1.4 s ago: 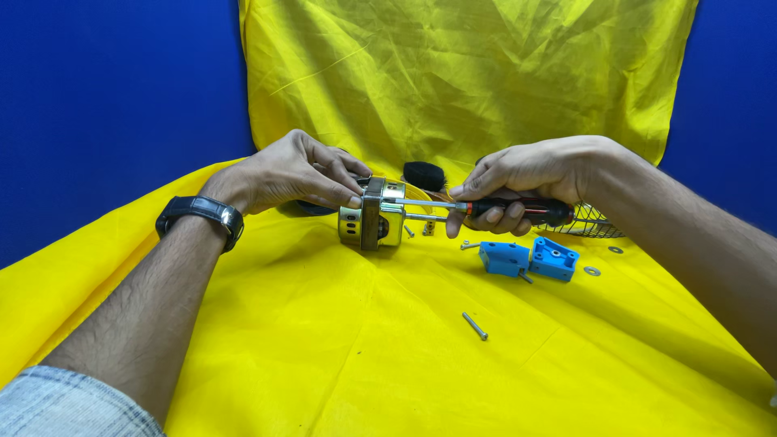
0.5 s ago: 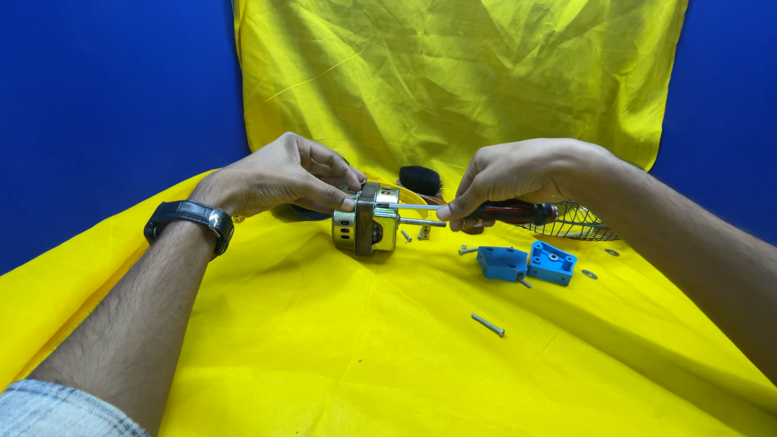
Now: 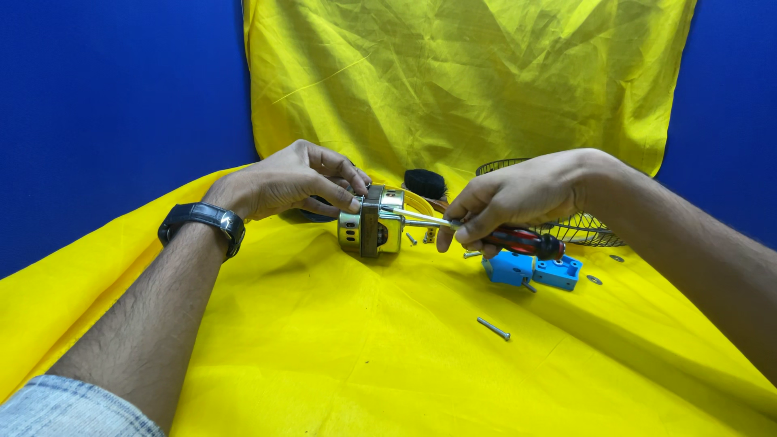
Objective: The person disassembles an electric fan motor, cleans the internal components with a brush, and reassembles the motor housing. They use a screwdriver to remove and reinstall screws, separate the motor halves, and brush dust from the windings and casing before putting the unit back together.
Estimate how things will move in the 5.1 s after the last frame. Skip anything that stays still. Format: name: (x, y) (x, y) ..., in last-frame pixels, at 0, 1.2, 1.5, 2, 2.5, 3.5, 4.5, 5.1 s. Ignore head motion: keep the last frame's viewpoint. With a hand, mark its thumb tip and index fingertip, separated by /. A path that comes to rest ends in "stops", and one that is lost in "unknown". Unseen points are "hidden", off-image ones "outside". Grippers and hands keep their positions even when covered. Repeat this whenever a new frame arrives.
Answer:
screwdriver with red and black handle: (474, 229) (470, 207) (470, 207) (472, 210) (481, 212) (480, 222) (476, 205) (474, 204)
left hand: (353, 209)/(359, 198) (356, 187)/(360, 192) (355, 201)/(359, 197) (355, 207)/(364, 197) stops
right hand: (452, 241)/(445, 255) (463, 241)/(473, 218) (464, 240)/(473, 218) (459, 245)/(496, 232) (458, 249)/(485, 239) (476, 253)/(479, 250) (473, 239)/(483, 222) (461, 236)/(489, 215)

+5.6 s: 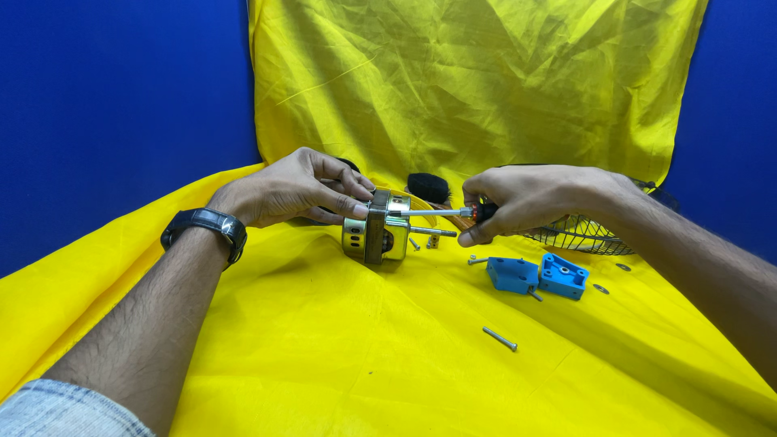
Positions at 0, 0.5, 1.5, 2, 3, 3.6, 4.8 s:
screwdriver with red and black handle: (481, 212) (483, 212) (509, 196) (434, 206) (426, 196) (421, 197) (545, 215)
metal rear motor housing half: (354, 233) (354, 231) (356, 231) (353, 232) (351, 229) (358, 228) (363, 251)
metal front motor housing half: (396, 228) (396, 227) (398, 229) (394, 229) (391, 236) (398, 237) (403, 243)
stator with copper windings: (375, 227) (375, 225) (377, 227) (374, 227) (372, 230) (379, 230) (381, 250)
long silver bolt: hidden hidden hidden hidden (388, 212) hidden (471, 315)
left hand: (361, 216)/(367, 203) (361, 213)/(369, 201) (355, 216)/(369, 199) (358, 214)/(366, 200) (349, 181)/(349, 176) (332, 326)/(331, 309) (441, 203)/(405, 181)
right hand: (465, 247)/(493, 225) (466, 249)/(489, 232) (492, 237)/(508, 224) (397, 203)/(416, 206) (381, 210)/(401, 211) (394, 217)/(404, 224) (514, 225)/(541, 228)

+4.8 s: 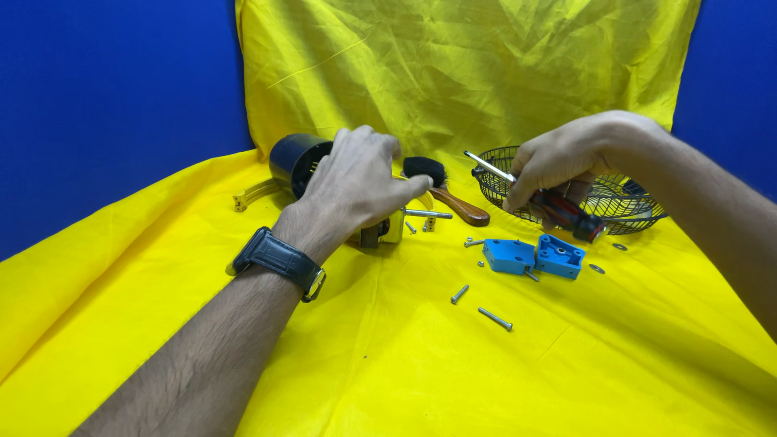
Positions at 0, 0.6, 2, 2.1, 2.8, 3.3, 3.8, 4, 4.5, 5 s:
screwdriver with red and black handle: (534, 194) (516, 230) (511, 238) stops
metal rear motor housing half: (352, 234) (348, 237) (345, 203) (335, 199) (309, 167) (316, 174) (362, 193) (364, 201) (344, 210) (367, 232)
metal front motor housing half: (392, 225) (390, 209) (463, 124) (467, 118) (452, 197) (415, 222) (437, 238) stops
stator with copper windings: (370, 233) (369, 224) (368, 183) (358, 180) (329, 143) (337, 151) (390, 173) (393, 183) (431, 138) (416, 157)
rotor with steel shaft: (408, 212) (406, 216) (406, 163) (396, 156) (346, 108) (356, 118) (419, 142) (415, 161) (365, 194) (377, 207)
left hand: (431, 184)/(393, 162) (394, 253)/(372, 198) (397, 172)/(375, 175) (386, 164)/(364, 160) (331, 106)/(328, 113) (340, 115)/(341, 117) (397, 139)/(390, 123) (396, 151)/(394, 138) (361, 154)/(364, 156) (381, 219)/(378, 189)
right hand: (504, 205)/(529, 208) (491, 219)/(518, 208) (458, 146)/(443, 109) (465, 117)/(452, 110) (484, 230)/(421, 168) (434, 243)/(408, 197) (406, 183)/(402, 145) (398, 189)/(391, 163) (440, 127)/(433, 137) (425, 136)/(421, 153)

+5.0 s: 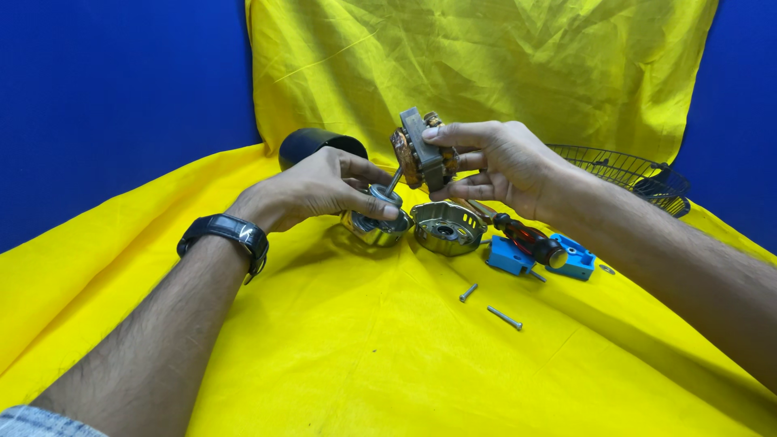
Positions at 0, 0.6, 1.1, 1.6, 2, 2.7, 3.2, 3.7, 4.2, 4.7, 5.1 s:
wooden brush with black bristles: (466, 204) (466, 204) (466, 204) (466, 204) (466, 204) (466, 204) (466, 204) (466, 204) (452, 186) (464, 179) (487, 81)
metal rear motor housing half: (375, 226) (364, 238) (373, 235) (372, 231) (372, 231) (382, 218) (388, 224) (384, 230) (394, 225) (389, 217) (377, 174)
stator with copper windings: (424, 151) (413, 169) (396, 189) (401, 180) stops
rotor with steel shaft: (384, 199) (366, 212) (370, 210) (373, 175) (400, 156) (411, 193) (407, 207) stops
left hand: (390, 214)/(387, 185) (372, 234)/(372, 214) (375, 230)/(370, 214) (387, 200)/(382, 174) (407, 188)/(368, 165) (376, 261)/(378, 186) (390, 256)/(384, 195) (388, 265)/(384, 195) (378, 261)/(376, 205) (381, 237)/(390, 217) (369, 160)/(380, 159)
right hand: (435, 131)/(432, 148) (406, 161)/(434, 172) (380, 170)/(417, 173) (364, 157)/(375, 158) (412, 120)/(412, 141) (422, 179)/(421, 185) (524, 127)/(530, 133) (524, 150)/(523, 154) (472, 203)/(472, 201) (456, 201)/(466, 195) (478, 100)/(479, 111)

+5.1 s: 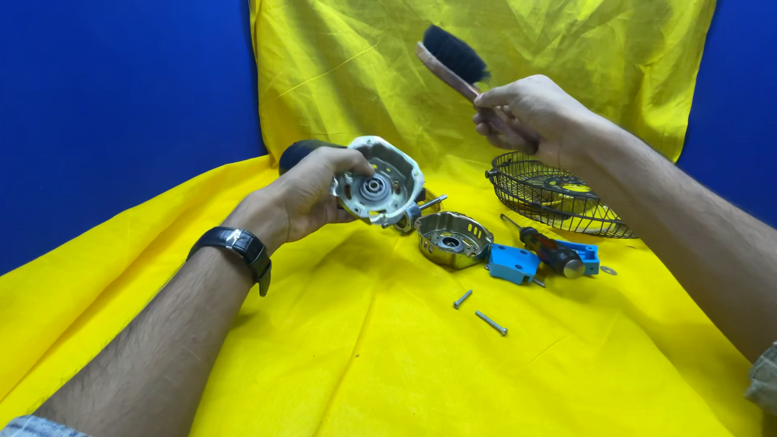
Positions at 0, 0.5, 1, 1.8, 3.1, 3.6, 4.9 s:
wooden brush with black bristles: (475, 93) (458, 120) (410, 176) (498, 87) (434, 161) (423, 162) (459, 149)
metal rear motor housing half: (378, 182) (340, 168) (314, 158) (343, 149) (344, 174) (357, 142) (326, 141)
left hand: (369, 169)/(380, 167) (313, 128)/(350, 145) (291, 117)/(316, 136) (299, 112)/(352, 115) (316, 123)/(360, 136) (334, 92)/(344, 109) (291, 96)/(333, 114)
right hand: (477, 105)/(478, 116) (463, 150)/(433, 83) (398, 190)/(389, 181) (471, 74)/(506, 103) (403, 177)/(386, 138) (383, 159)/(390, 114) (438, 193)/(386, 127)

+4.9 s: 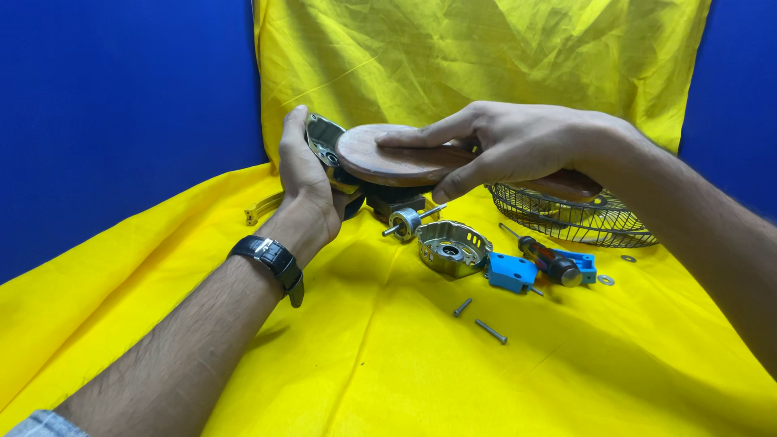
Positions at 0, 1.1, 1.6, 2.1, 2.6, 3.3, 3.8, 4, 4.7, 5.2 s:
wooden brush with black bristles: (461, 165) (467, 152) (426, 154) (465, 122) (453, 154) (424, 176) (494, 134) (443, 176) (470, 162) (467, 167)
metal rear motor housing half: (328, 152) (330, 152) (355, 168) (355, 141) (350, 141) (351, 167) (357, 163) (365, 175) (372, 186) (364, 176)
left hand: (294, 107)/(335, 125) (290, 116)/(344, 117) (335, 123)/(356, 115) (370, 123)/(365, 89) (324, 99)/(348, 97) (324, 110)/(368, 130) (318, 113)/(366, 134) (334, 120)/(389, 135) (325, 121)/(391, 129) (327, 125)/(381, 132)
right hand: (439, 205)/(388, 139) (410, 156)/(401, 156) (387, 127)/(397, 162) (425, 96)/(459, 124) (394, 128)/(375, 142) (373, 155)/(392, 174) (436, 135)/(454, 150) (394, 171)/(411, 164) (433, 189)/(413, 123) (427, 194)/(418, 135)

